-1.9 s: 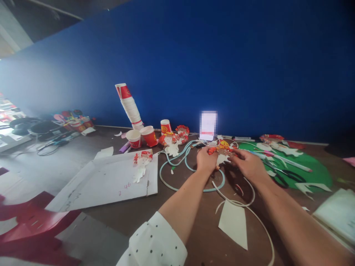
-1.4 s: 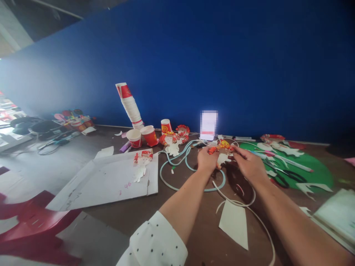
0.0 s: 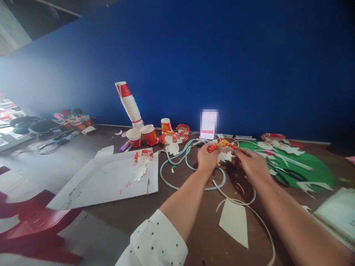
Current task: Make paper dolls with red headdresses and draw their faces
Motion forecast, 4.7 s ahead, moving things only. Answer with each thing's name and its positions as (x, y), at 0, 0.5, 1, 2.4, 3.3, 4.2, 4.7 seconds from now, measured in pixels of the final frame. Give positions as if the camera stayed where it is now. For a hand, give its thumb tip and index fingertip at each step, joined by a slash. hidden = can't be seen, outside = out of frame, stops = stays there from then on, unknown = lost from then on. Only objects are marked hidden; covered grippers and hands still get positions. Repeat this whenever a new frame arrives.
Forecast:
white paper doll cutout: (225, 156) (226, 155) (227, 155) (231, 156) (230, 156) (232, 157) (229, 156)
left hand: (217, 150)/(218, 147) (217, 149)/(218, 144) (217, 150)/(218, 147) (223, 153)/(227, 145) (220, 152)/(224, 145) (223, 155)/(228, 146) (218, 153)/(222, 145)
right hand: (233, 150)/(232, 148) (233, 150)/(232, 155) (238, 150)/(236, 149) (242, 151)/(240, 151) (240, 152)/(238, 150) (240, 152)/(239, 152) (235, 151)/(238, 152)

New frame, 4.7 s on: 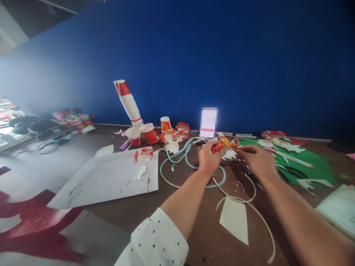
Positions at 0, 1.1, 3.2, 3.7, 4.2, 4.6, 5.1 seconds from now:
red paper headdress: (225, 143) (225, 144) (232, 145) (231, 144) (229, 143) (219, 139) (207, 134)

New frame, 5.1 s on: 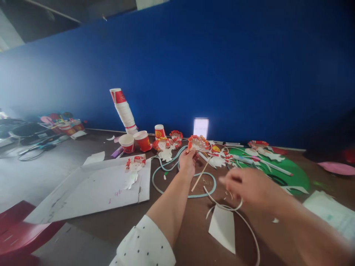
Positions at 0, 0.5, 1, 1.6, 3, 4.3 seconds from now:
red paper headdress: (198, 143) (195, 143) (198, 144) (196, 145) (205, 147) (206, 147)
white paper doll cutout: (217, 161) (217, 161) (215, 161) (218, 148) (205, 159) (205, 160)
left hand: (196, 145)/(192, 150) (195, 146)/(190, 150) (196, 147)/(192, 151) (195, 147)/(192, 150) (204, 151)/(200, 151) (206, 152)/(204, 152)

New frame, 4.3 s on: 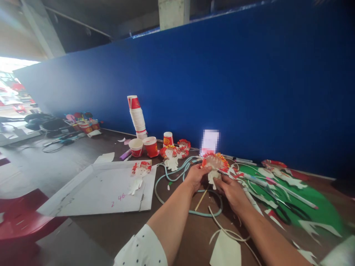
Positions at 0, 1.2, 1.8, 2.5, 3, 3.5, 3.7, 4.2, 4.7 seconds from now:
red paper headdress: (215, 161) (223, 164) (244, 159) (223, 163) (223, 164) (222, 164) (222, 164) (218, 161) (218, 162)
white paper doll cutout: (213, 176) (220, 181) (236, 173) (220, 179) (221, 180) (221, 181) (220, 180) (218, 177) (218, 177)
left hand: (214, 167)/(212, 165) (221, 171)/(215, 165) (217, 169)/(214, 164) (219, 169)/(216, 172) (220, 170)/(217, 173) (222, 172)/(218, 173) (222, 172)/(219, 172) (218, 169)/(214, 168) (219, 170)/(216, 169)
right hand: (213, 178)/(212, 177) (221, 169)/(220, 168) (239, 164)/(240, 163) (219, 170)/(220, 168) (219, 170)/(221, 170) (220, 170)/(222, 170) (219, 170)/(221, 169) (219, 172)/(219, 169) (221, 170)/(222, 169)

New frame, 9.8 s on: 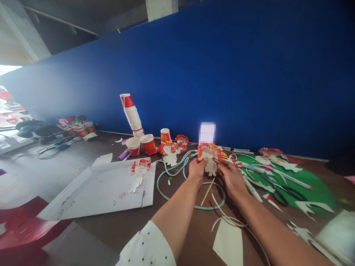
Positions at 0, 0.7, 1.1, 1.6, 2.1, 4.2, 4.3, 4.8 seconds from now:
red paper headdress: (211, 151) (211, 152) (211, 152) (211, 152) (211, 152) (214, 159) (215, 159) (215, 162)
left hand: (209, 156)/(206, 157) (210, 157)/(207, 158) (209, 157)/(206, 158) (210, 157)/(207, 158) (210, 157)/(207, 158) (213, 165)/(208, 159) (211, 164)/(203, 151) (213, 162)/(216, 158)

